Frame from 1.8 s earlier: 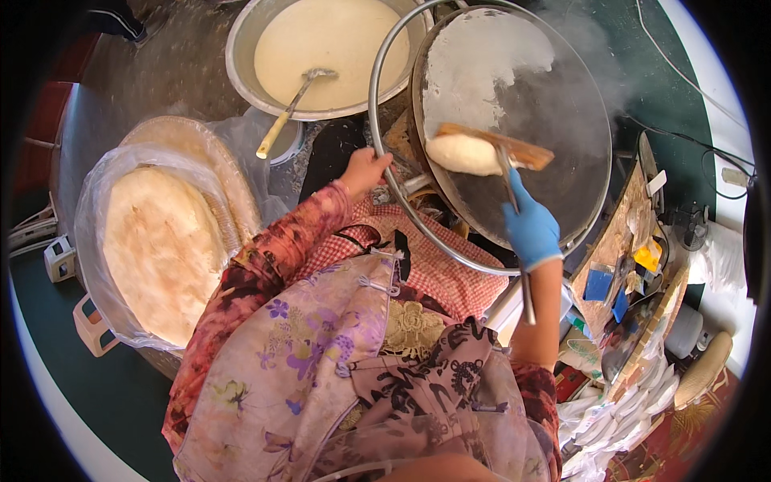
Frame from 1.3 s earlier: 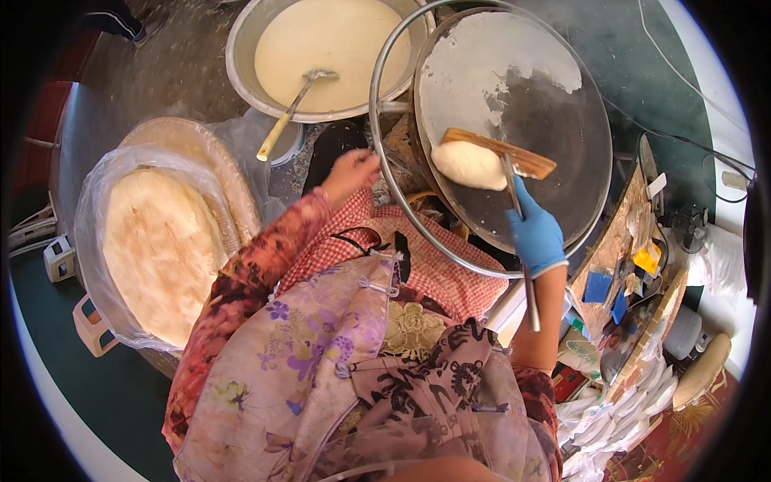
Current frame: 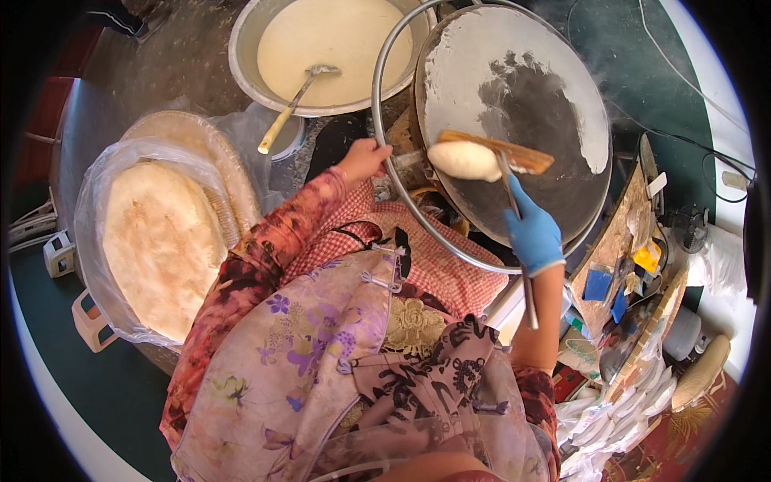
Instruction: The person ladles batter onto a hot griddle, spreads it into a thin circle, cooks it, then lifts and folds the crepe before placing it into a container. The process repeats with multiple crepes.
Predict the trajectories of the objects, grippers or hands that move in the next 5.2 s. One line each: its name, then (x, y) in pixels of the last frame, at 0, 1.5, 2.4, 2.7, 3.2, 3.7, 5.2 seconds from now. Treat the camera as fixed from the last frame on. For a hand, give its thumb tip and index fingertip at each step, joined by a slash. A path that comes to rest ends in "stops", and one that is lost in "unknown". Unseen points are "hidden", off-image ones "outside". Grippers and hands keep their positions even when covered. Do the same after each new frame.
wooden T-shaped batter spreader with metal handle: (502, 161) (494, 114) (485, 62) (516, 86) (524, 125) (525, 146) (518, 156)
left hand: (391, 148)/(389, 156) (397, 172)/(400, 181) (382, 165)/(391, 175) (384, 157)/(390, 164) (393, 167)/(398, 182) (395, 178)/(401, 191) (408, 196)/(409, 200)
right hand: (509, 211)/(513, 179) (500, 154)/(502, 119) (529, 90)/(517, 70) (555, 125)/(545, 102) (552, 172)/(550, 149) (549, 196)/(548, 172) (546, 197)/(544, 178)

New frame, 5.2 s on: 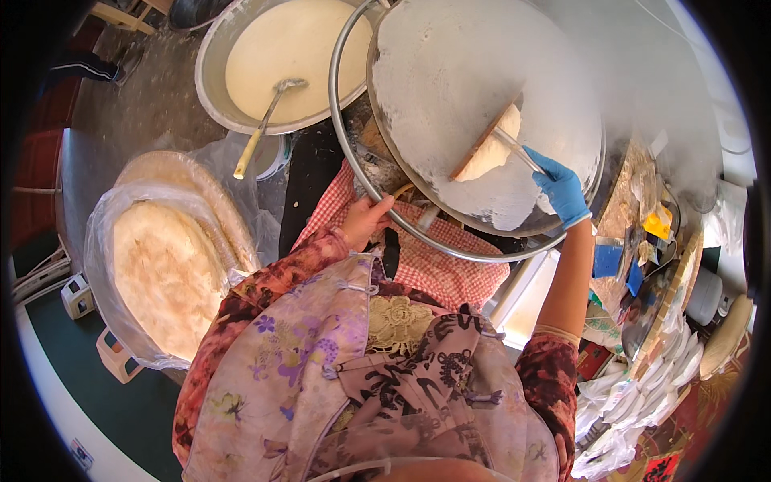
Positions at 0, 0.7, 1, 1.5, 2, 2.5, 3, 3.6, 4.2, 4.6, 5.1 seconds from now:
wooden T-shaped batter spreader with metal handle: (498, 136) (468, 67) (507, 90) (477, 149) (512, 157) (335, 30) (530, 55) (474, 158) (365, 123) (361, 127) (352, 127)
large blue scraper: (607, 259) (607, 259) (607, 259) (607, 259) (607, 259) (607, 259) (607, 259) (607, 259) (607, 259) (580, 289) (447, 204)
left hand: (387, 197)/(390, 200) (380, 198)/(377, 194) (384, 200)/(382, 194) (394, 207)/(396, 201) (383, 192)/(389, 195) (358, 151)/(363, 160) (376, 185)/(377, 201) (473, 208)/(473, 201) (375, 188)/(376, 179) (362, 190)/(382, 183) (334, 179)/(364, 186)
right hand: (534, 176)/(529, 156) (520, 79)/(509, 64) (562, 118)/(558, 105) (475, 206)/(486, 182) (537, 187)/(534, 174) (386, 46)/(381, 44) (541, 89)/(545, 82) (471, 232)/(499, 203) (592, 260)/(581, 259) (573, 293)/(574, 281) (452, 216)/(444, 189)

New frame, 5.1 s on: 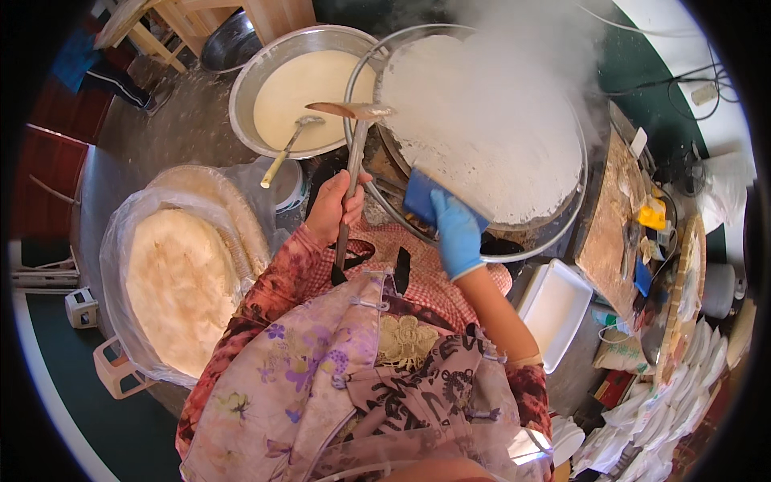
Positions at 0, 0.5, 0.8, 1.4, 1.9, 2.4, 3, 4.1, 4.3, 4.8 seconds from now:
wooden T-shaped batter spreader with metal handle: (359, 130) (336, 124) (333, 124) (298, 116) (273, 112) (339, 62) (592, 229) (594, 301) (590, 295) (590, 305)
large blue scraper: (441, 201) (461, 169) (453, 141) (420, 78) (441, 75) (477, 106) (593, 287) (560, 332) (545, 337) (566, 351)
left hand: (343, 170)/(368, 180) (333, 163)/(358, 183) (325, 167)/(341, 185) unknown
right hand: (448, 215)/(438, 190) (473, 162)/(467, 166) (469, 139)/(460, 136) (441, 88)/(428, 76) (460, 86)/(445, 75) (496, 135)/(494, 114) (590, 310)/(601, 296) (546, 343)/(557, 335) (538, 341)/(539, 339) (551, 359)/(563, 357)

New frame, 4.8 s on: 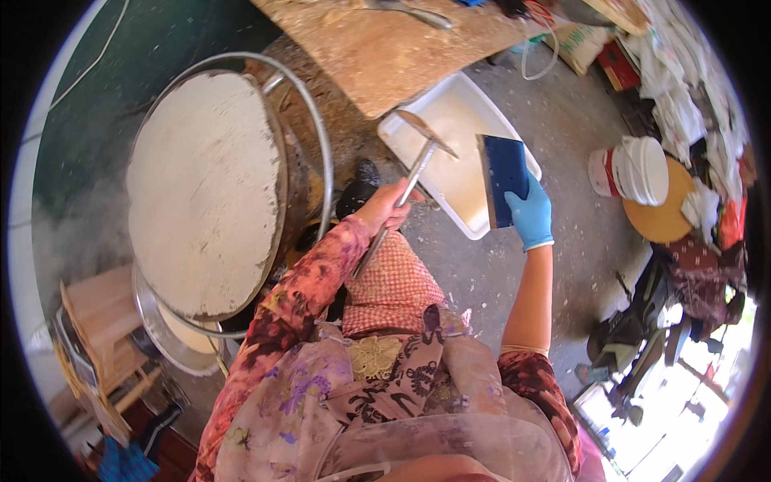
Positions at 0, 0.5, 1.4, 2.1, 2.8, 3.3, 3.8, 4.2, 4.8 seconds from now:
wooden T-shaped batter spreader with metal handle: (428, 145) (434, 153) (431, 138) (448, 166) (451, 156) (452, 149) stops
large blue scraper: (504, 178) (486, 181) (479, 187) (505, 214) (387, 181) (225, 210) (246, 177) (226, 335) (199, 313)
round rotating griddle with metal ring: (211, 195) (211, 195) (211, 195) (211, 195) (211, 195) (208, 194) (204, 194) (200, 209) (205, 188)
left hand: (405, 178)/(421, 201) (408, 185)/(422, 209) (415, 170)/(429, 192) (443, 196)/(439, 206) (256, 319)/(267, 317) (216, 303)/(222, 299) (270, 298)/(281, 284) (231, 332)/(242, 315) (217, 296)/(227, 292)
right hand: (508, 194)/(519, 169) (494, 190)/(503, 164) (488, 193)/(494, 168) (518, 219)/(520, 201) (409, 193)/(403, 171) (227, 215)/(233, 198) (259, 187)/(255, 168) (245, 325)/(223, 325) (213, 306)/(197, 304)

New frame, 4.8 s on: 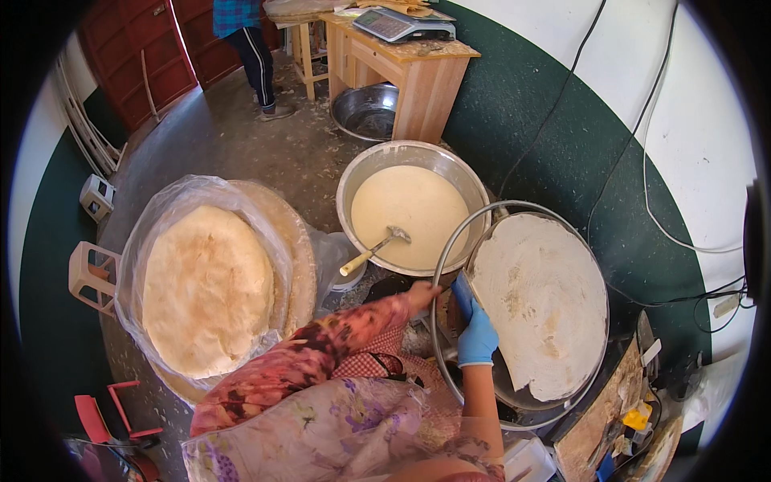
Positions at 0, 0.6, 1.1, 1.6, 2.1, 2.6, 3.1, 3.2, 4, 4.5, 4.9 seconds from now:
large blue scraper: (464, 296) (468, 282) (473, 270) (479, 262) (494, 261) (509, 259) (531, 257) (535, 257) (566, 276) (525, 327) (537, 352)
large thin crepe: (538, 305) (539, 307) (542, 307) (544, 307) (549, 305) (553, 305) (563, 301) (567, 308) (584, 318) (565, 293) (560, 277)
left hand: (441, 289)/(440, 299) (440, 296)/(441, 306) (432, 291)/(432, 298) (433, 296)/(434, 302) (436, 297)/(436, 304) (433, 302)/(433, 310) (432, 302)/(435, 309) (435, 338)/(436, 348) (436, 381)/(432, 388) (452, 333)/(456, 319) (502, 272)/(516, 249)
right hand: (473, 323)/(475, 301) (477, 304)/(480, 284) (485, 297)/(484, 277) (490, 289)/(490, 271) (505, 287)/(506, 270) (521, 282)/(521, 269) (537, 278)/(537, 272) (541, 276)/(542, 271) (568, 290)/(570, 287) (531, 346)/(541, 331) (535, 377)/(547, 353)

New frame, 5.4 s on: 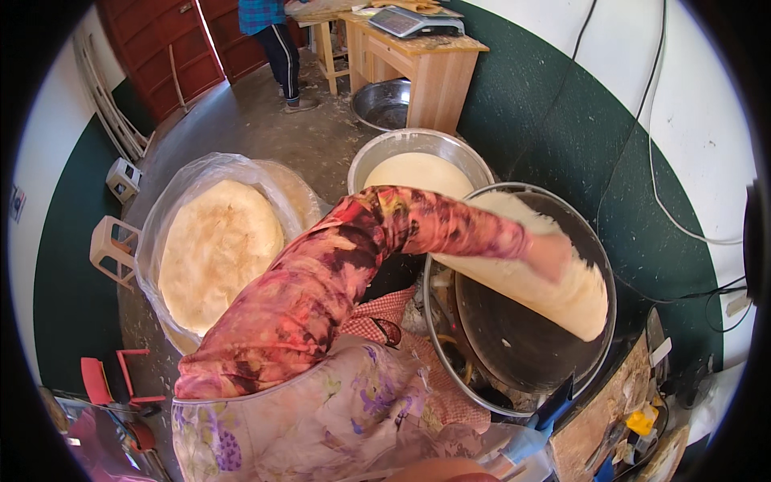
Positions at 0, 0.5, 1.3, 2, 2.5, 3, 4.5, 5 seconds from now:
large blue scraper: (554, 407) (566, 335) (505, 267) (520, 302) (467, 297) (620, 323) (595, 449) (595, 449)
large thin crepe: (530, 268) (378, 206) (219, 262) stops
metal ladle with yellow handle: (380, 225) (380, 225) (380, 225) (380, 225) hidden hidden (401, 205) (408, 221)
left hand: (549, 278)/(547, 268) (297, 128)/(305, 123) (190, 319)/(190, 321) (212, 300)/(189, 298) (284, 289)/(263, 265) (360, 279)/(348, 250) (392, 229)/(388, 231) (403, 237)/(401, 240)
right hand: (537, 416)/(548, 412) (556, 354)/(569, 348) (506, 294)/(518, 283) (518, 327)/(529, 316) (480, 324)/(481, 301) (608, 338)/(617, 324) (518, 455)/(516, 460) (514, 466)/(516, 467)

